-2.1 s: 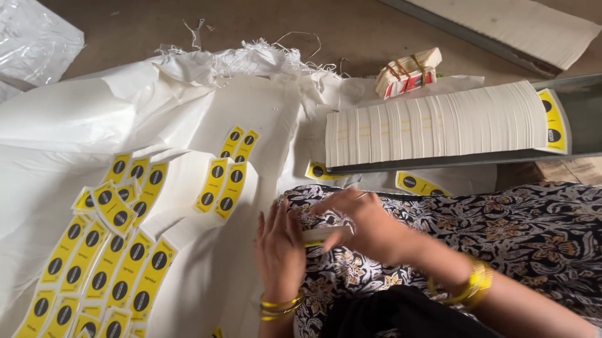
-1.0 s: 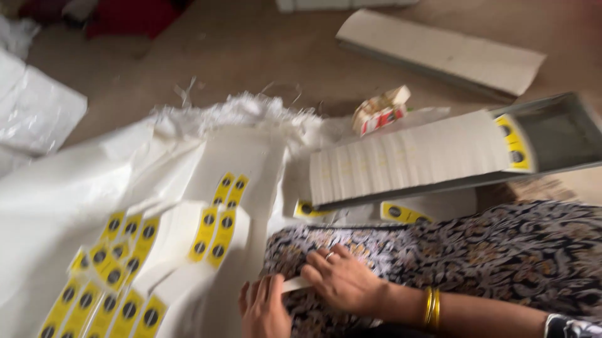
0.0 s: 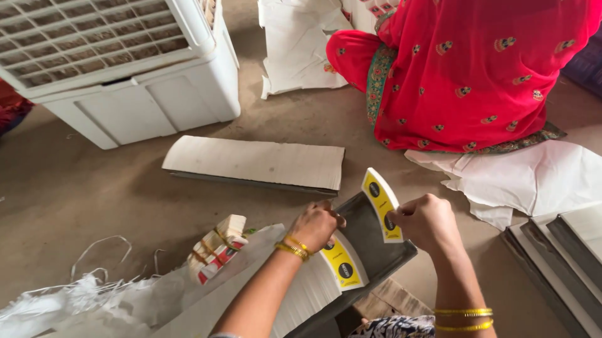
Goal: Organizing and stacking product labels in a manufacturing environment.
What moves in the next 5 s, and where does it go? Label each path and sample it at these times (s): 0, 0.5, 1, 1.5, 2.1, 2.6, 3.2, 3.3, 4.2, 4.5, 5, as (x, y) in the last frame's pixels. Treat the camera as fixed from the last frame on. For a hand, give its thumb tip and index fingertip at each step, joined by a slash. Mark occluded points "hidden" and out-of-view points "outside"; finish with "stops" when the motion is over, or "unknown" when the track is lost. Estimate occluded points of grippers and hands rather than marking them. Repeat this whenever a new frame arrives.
stack of yellow labels: (383, 205) (367, 211) (339, 224) (333, 241) (331, 245) (333, 247) (335, 250) (336, 247) (332, 246) (332, 246) (328, 241)
left hand: (331, 238)/(339, 223) (323, 228)/(324, 223) (319, 241)/(318, 235) (318, 243)/(307, 218) (357, 282)/(326, 241) (317, 246)/(316, 236) (357, 279)/(317, 240) (358, 285)/(327, 241) (342, 275)/(311, 241) (336, 259)/(304, 229) (350, 276)/(324, 239)
right hand: (392, 215)/(397, 215) (377, 218)/(380, 215) (355, 242)/(359, 239) (337, 255)/(346, 240) (335, 238)/(324, 227) (332, 236)/(325, 224) (338, 244)/(325, 230) (343, 242)/(327, 227) (330, 242)/(322, 225) (331, 242)/(321, 224) (343, 239)/(322, 222)

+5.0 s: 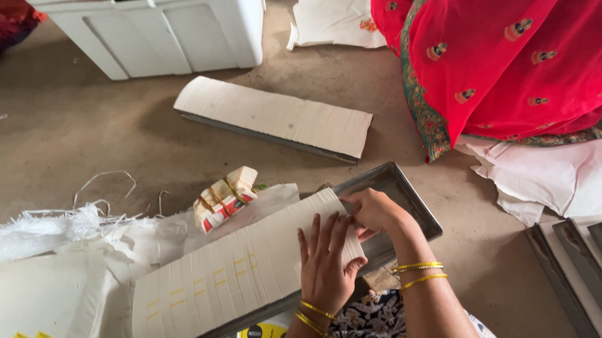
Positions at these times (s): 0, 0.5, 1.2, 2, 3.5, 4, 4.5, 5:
left hand: (366, 258)/(345, 216) (338, 229)/(313, 198) (340, 226)/(325, 196) (337, 244)/(321, 211) outside outside outside outside

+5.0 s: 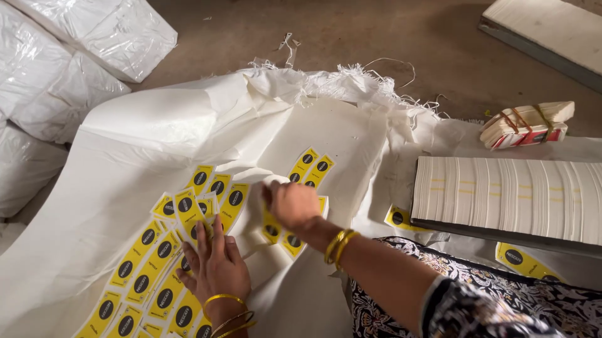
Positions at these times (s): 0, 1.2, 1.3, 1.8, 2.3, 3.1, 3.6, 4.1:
stack of yellow labels: (287, 225) (288, 210) (288, 212) (472, 19) (568, 308) (579, 265) (557, 285) (527, 270)
left hand: (230, 238)/(214, 218) (228, 240)/(212, 217) (228, 241)/(212, 217) (228, 243)/(211, 223) (466, 276)/(452, 241) (600, 275)/(552, 238) (561, 264)/(549, 266) (541, 302)/(521, 246)
right hand: (263, 191)/(276, 197) (283, 168)/(293, 185) (288, 168)/(296, 184) (468, 41)/(476, 58) (552, 243)/(556, 245) (580, 279)/(593, 285) (601, 264)/(558, 269) (528, 300)/(529, 271)

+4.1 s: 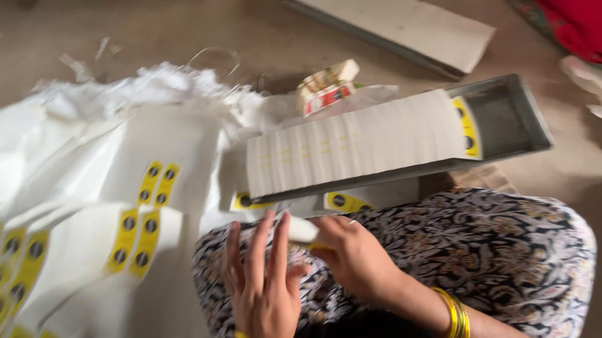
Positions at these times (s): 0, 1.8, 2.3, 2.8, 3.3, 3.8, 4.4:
stack of yellow labels: (465, 127) (465, 127) (465, 127) (465, 127) (465, 127) (456, 113) (489, 101)
stack of yellow labels: (301, 231) (235, 295) (270, 220) outside (580, 44) (532, 78) (463, 118)
left hand: (303, 258)/(276, 218) (215, 282)/(206, 260) (242, 228)/(241, 204) (478, 74)/(492, 71) (458, 87)/(484, 87) (458, 80)/(449, 84) (481, 97)/(469, 58)
right hand: (316, 253)/(316, 227) (253, 308)/(247, 284) (301, 234)/(297, 220) outside (589, 58)/outside (543, 85)/(556, 74) (462, 111)/(468, 97)

